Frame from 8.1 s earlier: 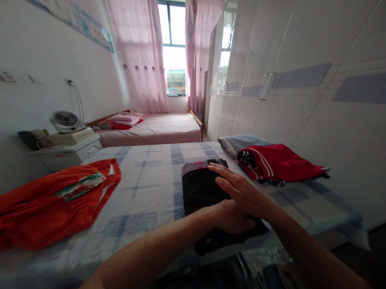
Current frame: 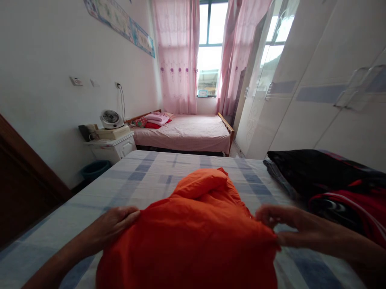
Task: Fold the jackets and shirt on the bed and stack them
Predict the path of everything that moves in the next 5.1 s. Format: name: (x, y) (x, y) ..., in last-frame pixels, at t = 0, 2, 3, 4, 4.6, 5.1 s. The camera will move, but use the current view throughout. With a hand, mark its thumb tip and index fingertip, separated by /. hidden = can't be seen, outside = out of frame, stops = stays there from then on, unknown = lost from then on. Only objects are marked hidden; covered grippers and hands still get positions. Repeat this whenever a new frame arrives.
orange jacket with printed back: (193, 233) (187, 232) (197, 200) (199, 207) (204, 211) (202, 213)
left hand: (143, 205)/(142, 216) (139, 184)/(136, 179) (171, 184)/(175, 171) (148, 232)/(145, 226) (151, 249)/(145, 222) (121, 271)/(148, 232)
right hand: (268, 224)/(259, 221) (285, 197)/(277, 188) (234, 190)/(229, 175) (262, 229)/(257, 216) (274, 242)/(261, 223) (273, 248)/(260, 228)

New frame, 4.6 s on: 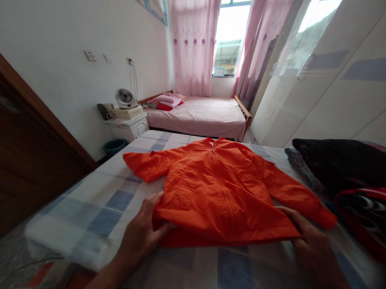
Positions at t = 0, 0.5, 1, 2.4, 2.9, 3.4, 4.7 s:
orange jacket with printed back: (217, 191) (215, 192) (214, 192) (226, 116) (224, 196) (222, 199) (225, 182)
left hand: (168, 216)/(162, 194) (143, 229)/(165, 202) (147, 228)/(163, 204) (165, 88)/(175, 92) (164, 229)/(176, 225) (160, 181)/(162, 173) (150, 136)/(153, 139)
right hand: (287, 226)/(274, 208) (285, 231)/(272, 212) (275, 228)/(268, 207) (314, 83)/(302, 81) unknown

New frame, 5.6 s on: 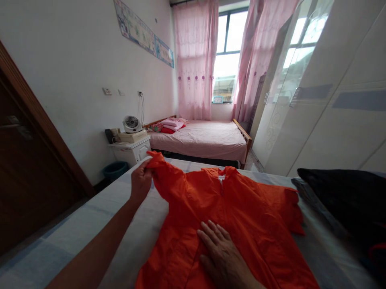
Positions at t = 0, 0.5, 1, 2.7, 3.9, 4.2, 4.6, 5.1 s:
orange jacket with printed back: (223, 223) (230, 231) (226, 237) (222, 230) (223, 221) (222, 229) (227, 231) (231, 230)
left hand: (155, 166)/(156, 161) (180, 261)/(188, 261) (190, 249)/(197, 250) (165, 228)/(169, 231) (184, 229)/(180, 204) (184, 227)/(179, 205) (182, 227)/(177, 205) (216, 264)/(221, 235)
right hand: (205, 257)/(197, 232) (210, 252)/(201, 240) (235, 232)/(229, 217) unknown

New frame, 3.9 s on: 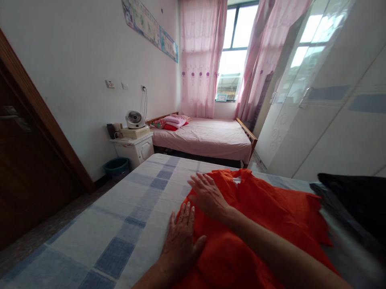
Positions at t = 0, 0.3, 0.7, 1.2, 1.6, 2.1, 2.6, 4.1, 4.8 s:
orange jacket with printed back: (244, 229) (242, 237) (241, 236) (252, 238) (247, 232) (255, 238) (252, 235) (239, 220) (234, 211)
left hand: (201, 236)/(194, 208) (201, 234)/(193, 209) (199, 234)/(191, 209) (242, 278)/(244, 244) (221, 218)/(224, 212) (255, 259)/(261, 268) (280, 200)/(266, 194) (269, 266)/(271, 248) (269, 267)/(266, 246)
right hand: (193, 191)/(191, 180) (242, 187)/(239, 174) (316, 215)/(316, 218) (341, 193)/(330, 186) (294, 277)/outside (305, 236)/(291, 224) (297, 241)/(291, 239) (270, 178)/(268, 181) (261, 146)/(257, 147)

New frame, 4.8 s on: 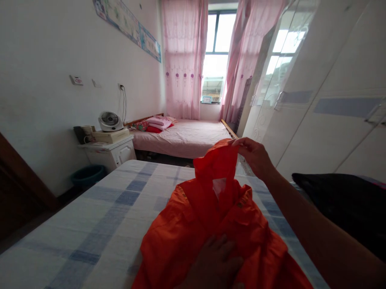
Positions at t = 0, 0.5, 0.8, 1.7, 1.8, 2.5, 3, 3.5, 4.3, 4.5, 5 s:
orange jacket with printed back: (211, 225) (219, 252) (215, 257) (225, 254) (228, 257) (215, 239) outside outside outside outside outside
left hand: outside/(245, 262) (238, 278)/(248, 274) (192, 215)/(207, 201) (222, 228)/(220, 221) (230, 263)/(229, 242) outside/(223, 250) outside/(226, 257) unknown
right hand: (237, 150)/(233, 150) (267, 235)/(255, 233) (255, 244)/(241, 237) (250, 250)/(240, 249) (260, 247)/(250, 247) (219, 193)/(219, 186) (230, 206)/(230, 201) unknown

